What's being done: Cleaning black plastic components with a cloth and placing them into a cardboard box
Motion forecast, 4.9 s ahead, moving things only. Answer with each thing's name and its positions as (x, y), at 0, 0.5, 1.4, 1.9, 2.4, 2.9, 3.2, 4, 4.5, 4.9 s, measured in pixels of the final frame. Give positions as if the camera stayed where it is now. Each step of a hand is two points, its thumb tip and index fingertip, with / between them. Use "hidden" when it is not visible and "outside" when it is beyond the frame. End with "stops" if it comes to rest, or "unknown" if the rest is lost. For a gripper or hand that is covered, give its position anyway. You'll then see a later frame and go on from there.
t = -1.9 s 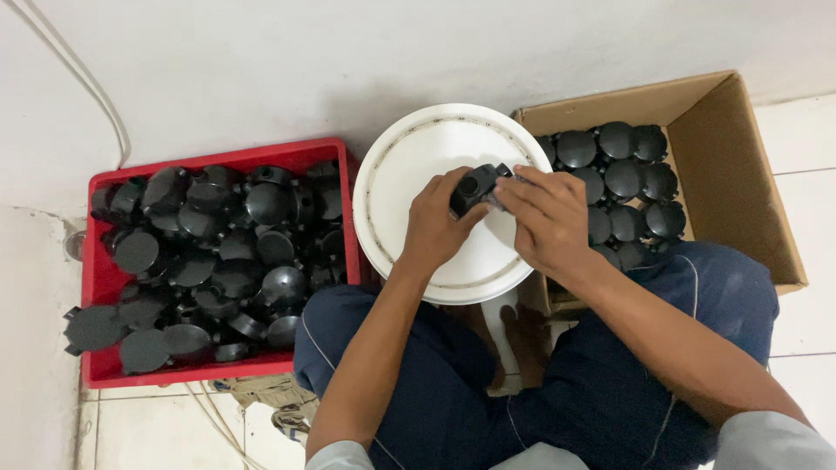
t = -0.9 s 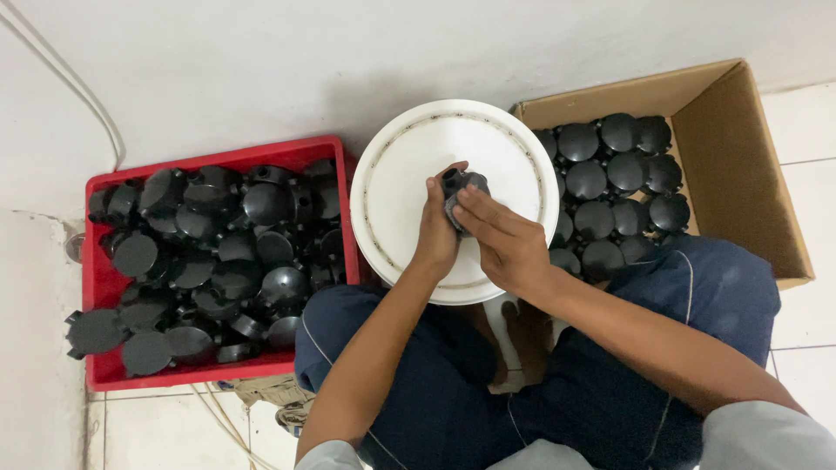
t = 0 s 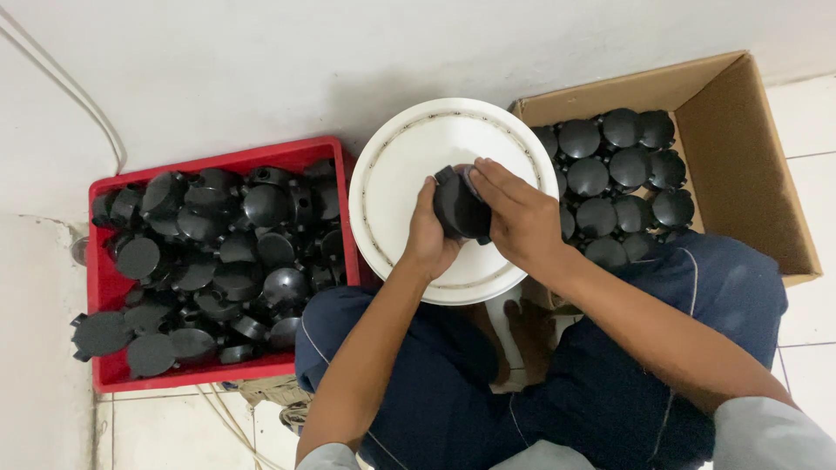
round black plastic junction box: (461, 204) (398, 175) (694, 142) (646, 223) (649, 253) (648, 252) (643, 251) (643, 251) hidden hidden
small dark blue patterned cloth: (472, 178) (465, 217) (468, 226) stops
left hand: (428, 173)/(467, 183) (343, 164)/(389, 142) (676, 151)/(653, 111) (642, 247)/(626, 244) (643, 238)/(623, 236) (633, 242)/(616, 240) (626, 230)/(613, 231) (461, 161)/(508, 227) (167, 326)/(217, 309) (221, 323)/(227, 316)
right hand: (494, 191)/(472, 177) (483, 235)/(462, 222) (713, 170)/(756, 131) (665, 217)/(673, 214) (645, 214)/(656, 214) (652, 208)/(662, 207) (673, 208)/(685, 207) (625, 127)/(614, 111) (305, 238)/(293, 226) (267, 266)/(270, 260)

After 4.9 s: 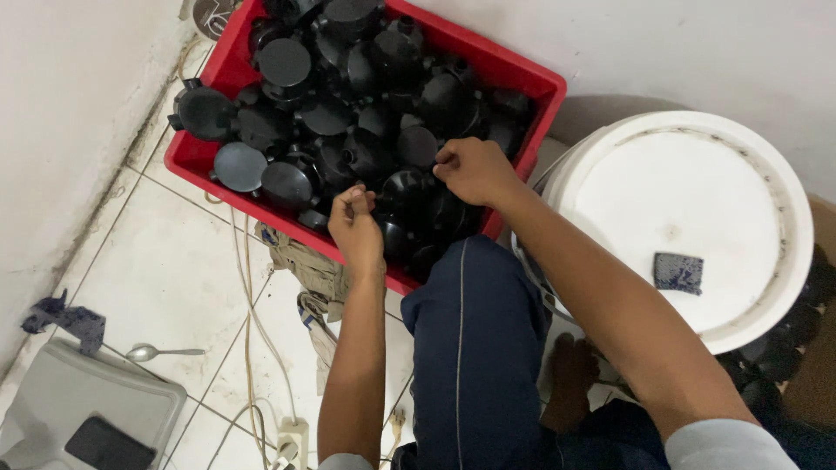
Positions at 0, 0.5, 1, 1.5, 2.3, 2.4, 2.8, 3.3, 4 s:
small dark blue patterned cloth: (678, 273) (678, 273) (678, 273) (678, 273) (678, 273) (678, 273) (696, 271) (711, 277) (682, 269)
round black plastic junction box: (406, 193) (407, 193) (434, 174) (755, 185) (733, 217) (755, 221) stops
left hand: (357, 188)/(363, 185) (368, 189)/(372, 195) (391, 167)/(394, 158) (672, 178)/(688, 141) (673, 206)/(660, 183) (679, 210)/(670, 174) (720, 246)/(736, 206) (726, 254)/(724, 256) (707, 252)/(703, 227)
right hand: (437, 164)/(436, 158) (435, 169)/(429, 168) (477, 147)/(469, 139) (805, 217)/(813, 195) (764, 230)/(766, 216) (769, 255)/(775, 238) (732, 288)/(729, 280) (771, 289)/(780, 282) (821, 303)/(813, 290)

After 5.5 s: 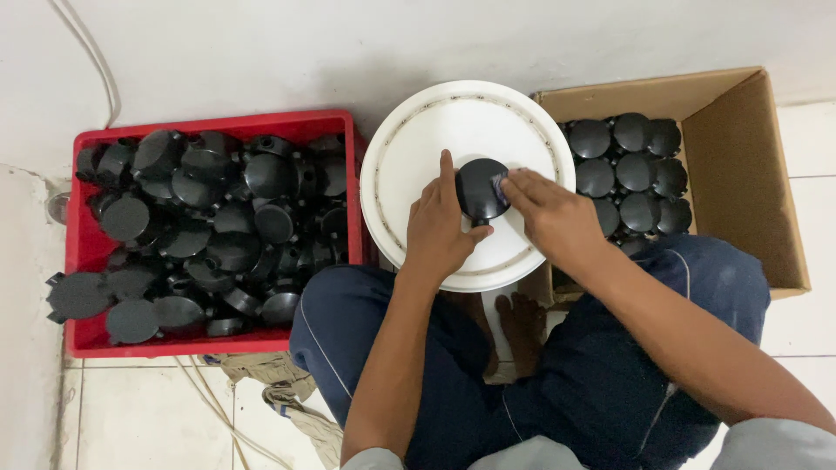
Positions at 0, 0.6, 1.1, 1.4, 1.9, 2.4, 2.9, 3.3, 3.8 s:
small dark blue patterned cloth: (502, 187) (499, 179) (500, 192) (461, 193) (502, 185) (492, 197) (489, 194) (494, 194) (486, 201)
left hand: (488, 232)/(443, 154) (488, 233)/(442, 155) (485, 233)/(438, 154) (484, 235)/(435, 154) (492, 234)/(453, 155) (483, 193)/(482, 185) (485, 203)/(476, 179) (487, 197)/(474, 178) (466, 176)/(477, 208)
right hand: (522, 201)/(503, 186) (520, 189)/(501, 175) (520, 203)/(502, 194) (473, 195)/(460, 187) (510, 188)/(503, 164) (509, 186)/(500, 166) (503, 199)/(508, 194) (507, 179)/(502, 193) (503, 183)/(500, 212)

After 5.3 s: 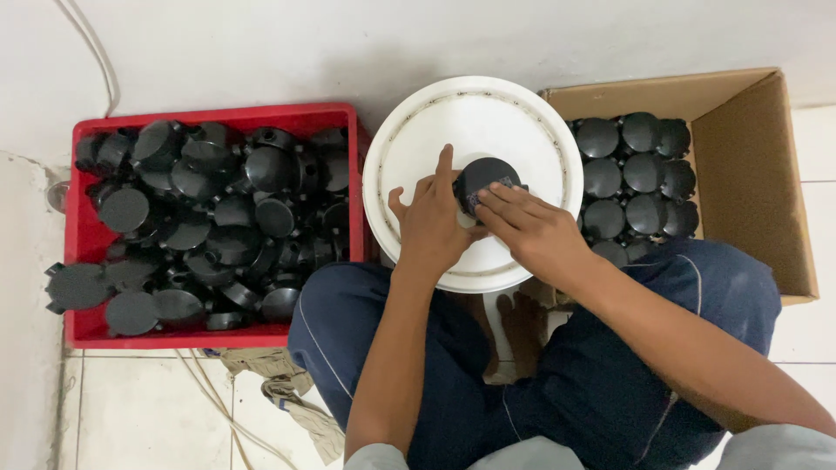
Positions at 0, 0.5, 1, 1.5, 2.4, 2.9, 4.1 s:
small dark blue patterned cloth: (489, 195) (467, 199) (533, 177) (536, 180) (518, 192) (527, 173) (523, 181)
left hand: (484, 238)/(446, 150) (475, 222)/(439, 152) (489, 246)/(467, 162) (501, 194)/(479, 179) (497, 211)/(481, 171) (498, 211)/(480, 174) (498, 209)/(496, 167)
right hand: (492, 218)/(476, 209) (477, 216)/(465, 209) (556, 181)/(537, 165) (531, 177)/(538, 156) (506, 183)/(521, 187) (519, 165)/(532, 167) (514, 179)/(532, 173)

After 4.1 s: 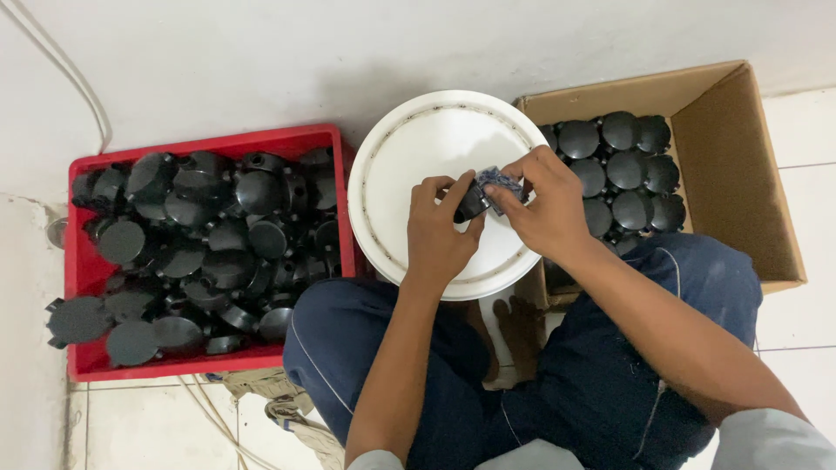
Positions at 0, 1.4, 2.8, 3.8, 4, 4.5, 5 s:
small dark blue patterned cloth: (498, 187) (490, 182) (497, 195) (513, 204) (524, 186) (498, 184) (538, 159)
right hand: (489, 185)/(505, 179) (475, 178)/(498, 178) (503, 199)/(492, 191) (521, 208)/(505, 205) (518, 194)/(508, 184) (511, 188)/(499, 180) (533, 162)/(539, 150)

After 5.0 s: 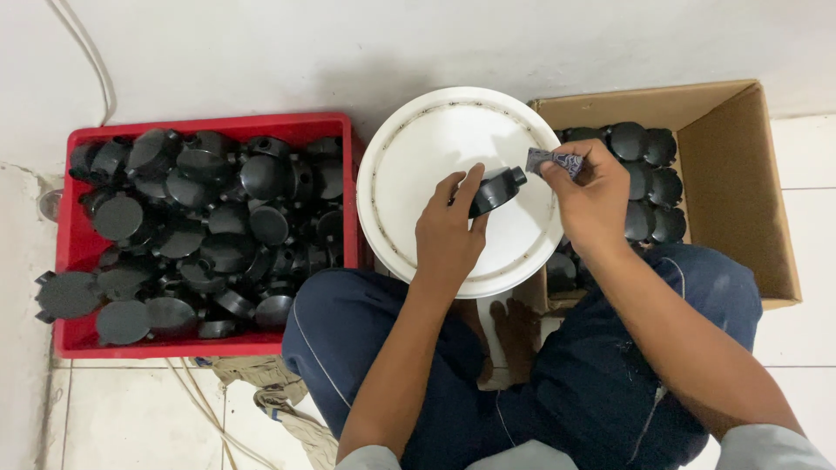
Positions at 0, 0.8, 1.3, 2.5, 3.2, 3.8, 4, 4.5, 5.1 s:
small dark blue patterned cloth: (554, 163) (504, 163) (507, 165) (526, 168) (547, 175) (516, 193) (519, 195) (529, 198) (540, 178)
right hand: (548, 166)/(556, 154) (523, 184)/(507, 163) (524, 186)/(504, 169) (534, 173)/(526, 150) (552, 164)/(553, 166) (517, 189)/(512, 177) (526, 195)/(511, 181) (519, 197)/(511, 200) (536, 183)/(529, 189)

